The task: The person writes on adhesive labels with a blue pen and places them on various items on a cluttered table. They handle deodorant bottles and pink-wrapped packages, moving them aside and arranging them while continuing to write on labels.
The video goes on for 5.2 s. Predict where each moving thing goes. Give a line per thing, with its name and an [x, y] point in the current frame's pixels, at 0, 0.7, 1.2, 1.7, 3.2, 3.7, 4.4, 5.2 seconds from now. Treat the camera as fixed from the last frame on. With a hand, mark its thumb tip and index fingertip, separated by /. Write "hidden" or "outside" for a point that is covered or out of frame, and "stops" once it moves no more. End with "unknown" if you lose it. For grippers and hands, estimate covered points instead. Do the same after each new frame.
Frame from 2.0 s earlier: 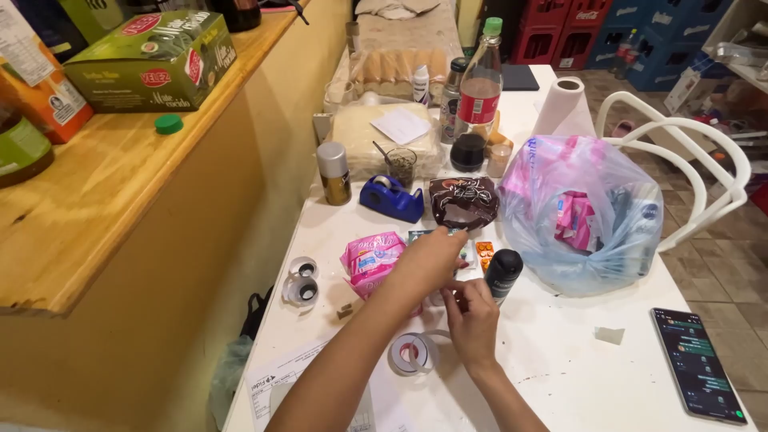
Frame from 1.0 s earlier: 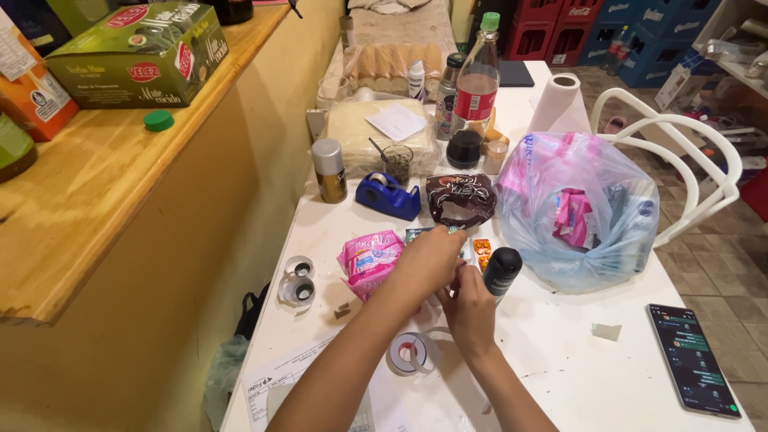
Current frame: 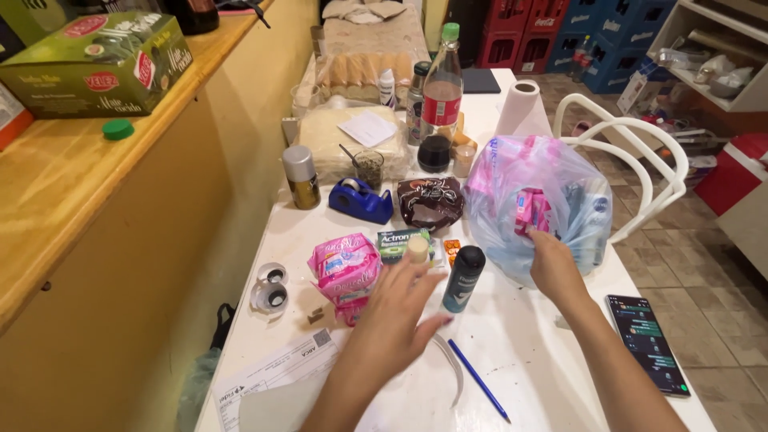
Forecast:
blue pen: [478, 379] [478, 379] [478, 379] [478, 379] [478, 379] [478, 379] [478, 379] [499, 413]
black and teal deodorant can: [463, 278] [463, 278] [464, 266] [445, 281] [437, 269] [439, 266] stops
black and teal deodorant can: hidden hidden [558, 237] [480, 270] [467, 263] stops
left hand: [450, 318]/[446, 280] [387, 344]/[381, 312] [464, 282]/[463, 266] [460, 268]/[459, 242] [447, 259]/[439, 236] [448, 259]/[444, 238] [454, 269]/[448, 254] [461, 374]/[447, 356]
right hand: [543, 252]/[529, 228] [543, 228]/[544, 223] [548, 244]/[587, 207] [477, 274]/[486, 237] [468, 265]/[459, 225] [477, 255]/[463, 233] [487, 297]/[503, 289] [462, 390]/[470, 391]

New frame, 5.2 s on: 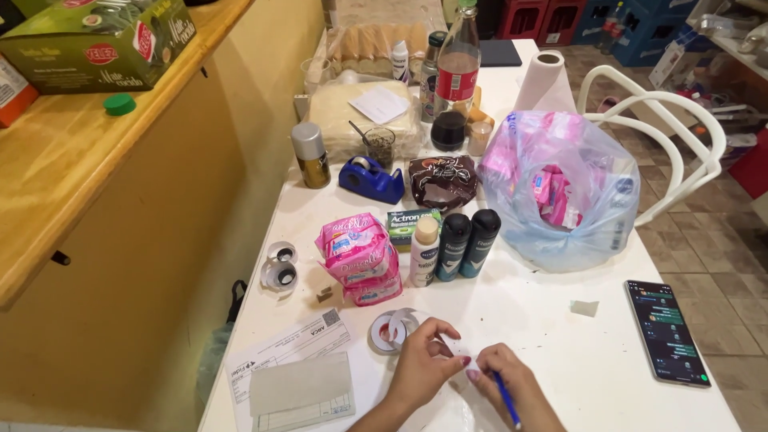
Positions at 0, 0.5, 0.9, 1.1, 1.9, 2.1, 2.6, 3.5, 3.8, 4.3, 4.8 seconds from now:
blue pen: [506, 398] [502, 395] [510, 388] [507, 377] [510, 379] [509, 380] [511, 380] [511, 380] [512, 379] [513, 378] [501, 340]
left hand: [469, 359]/[455, 341] [453, 356]/[452, 347] stops
right hand: [470, 374]/[478, 375] [476, 383]/[491, 385] [479, 373]/[468, 376] [468, 373]/[467, 366] [469, 376]/[479, 383] [467, 376]/[477, 383] [471, 374]/[481, 383] [470, 373]/[480, 382] [471, 372]/[481, 381] [472, 370]/[482, 380] [499, 359]/[507, 346]

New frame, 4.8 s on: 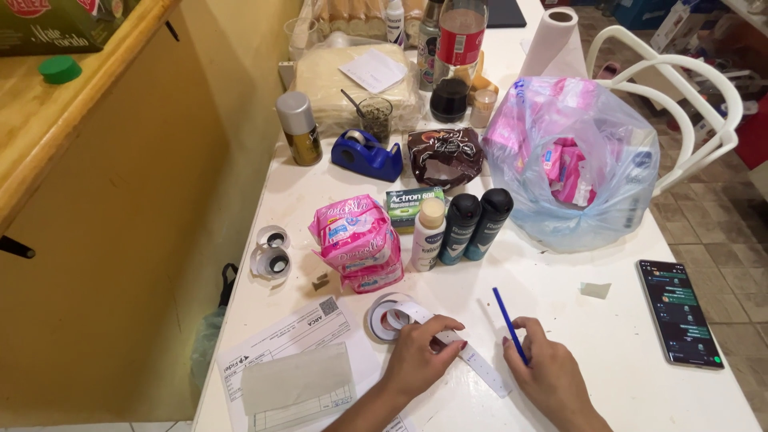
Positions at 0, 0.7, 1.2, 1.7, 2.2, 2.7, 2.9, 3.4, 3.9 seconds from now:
blue pen: [510, 325] [471, 324] stops
left hand: [463, 342]/[461, 330] [475, 346]/[468, 314] [475, 346]/[466, 316] [465, 332]/[455, 313] [472, 347]/[470, 327] stops
right hand: [507, 344]/[515, 330] [486, 366]/[476, 357] [485, 365]/[483, 359] [489, 363]/[489, 362] [487, 248]/[491, 246] [485, 240]/[492, 240] [488, 240]/[504, 245] [477, 243]/[482, 211] [476, 247]/[479, 217]

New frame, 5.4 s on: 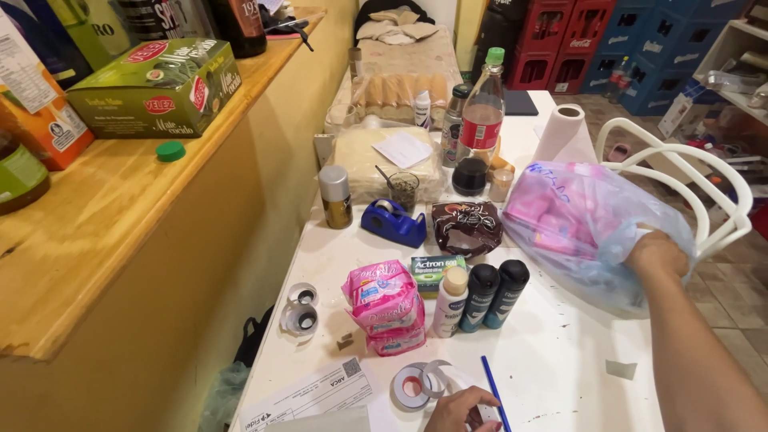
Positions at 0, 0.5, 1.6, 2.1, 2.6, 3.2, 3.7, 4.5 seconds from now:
blue pen: [494, 392] [494, 392] [494, 392] [540, 381] outside outside outside outside
white deodorant with cream cap: hidden [705, 259] [538, 291] stops
left hand: [500, 425]/[498, 405] [498, 421]/[496, 407] [487, 402]/[483, 394] [495, 414]/[491, 406] [494, 409]/[488, 403] [493, 417]/[489, 411] stops
right hand: [623, 238]/[646, 235] [679, 250]/[731, 253] [502, 413]/[531, 415] [546, 416]/[545, 391] [514, 431]/outside outside outside outside

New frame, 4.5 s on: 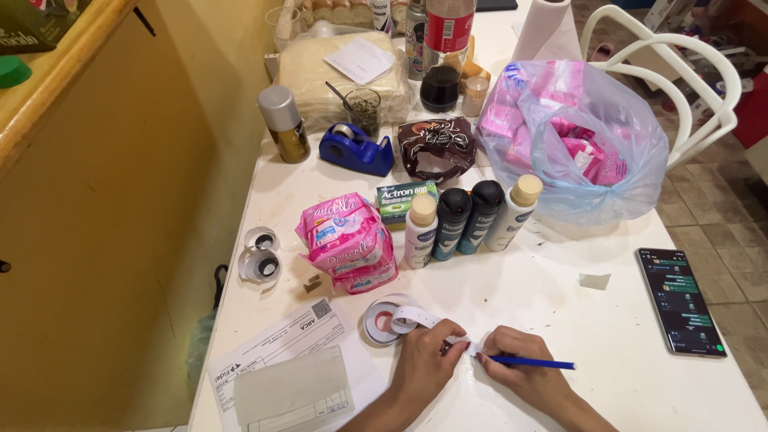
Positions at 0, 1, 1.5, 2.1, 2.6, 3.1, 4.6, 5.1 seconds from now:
blue pen: [529, 362] [530, 362] [530, 362] [534, 360] [487, 325] [488, 333] stops
left hand: [465, 344]/[460, 339] [465, 344]/[460, 339] [465, 344]/[460, 339] [465, 344]/[460, 339] [467, 337]/[466, 326] [476, 346]/[471, 323] [483, 351]/[477, 339] [484, 353]/[480, 342]
right hand: [479, 357]/[494, 363] [480, 355]/[493, 362] [483, 353]/[495, 360] [485, 351]/[497, 359] [487, 352]/[489, 331] [482, 364]/[477, 350] [517, 227]/[523, 223] [516, 227]/[532, 219]

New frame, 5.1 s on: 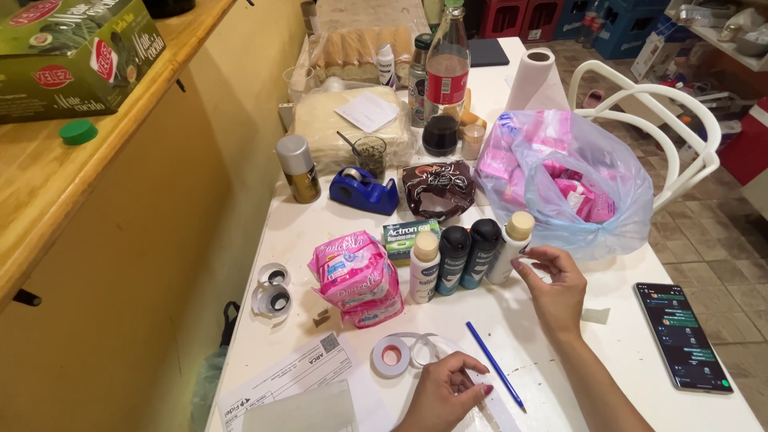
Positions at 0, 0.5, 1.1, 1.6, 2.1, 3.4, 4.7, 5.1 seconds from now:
blue pen: [496, 366] [496, 366] [496, 366] [496, 366] [496, 366] [496, 366] [496, 366] [511, 350]
white deodorant with cream cap: [510, 248] [514, 253] [517, 259] [517, 262] [506, 247] stops
pink wrapped package: hidden hidden hidden hidden hidden [593, 164] [527, 307] [527, 307]
right hand: [516, 261]/[531, 254] [507, 262]/[513, 237] [519, 269]/[523, 245] [520, 276]/[517, 254] [495, 273]/[500, 249] [628, 173]/[624, 169] [508, 374]/[526, 368] [526, 382]/[528, 374]

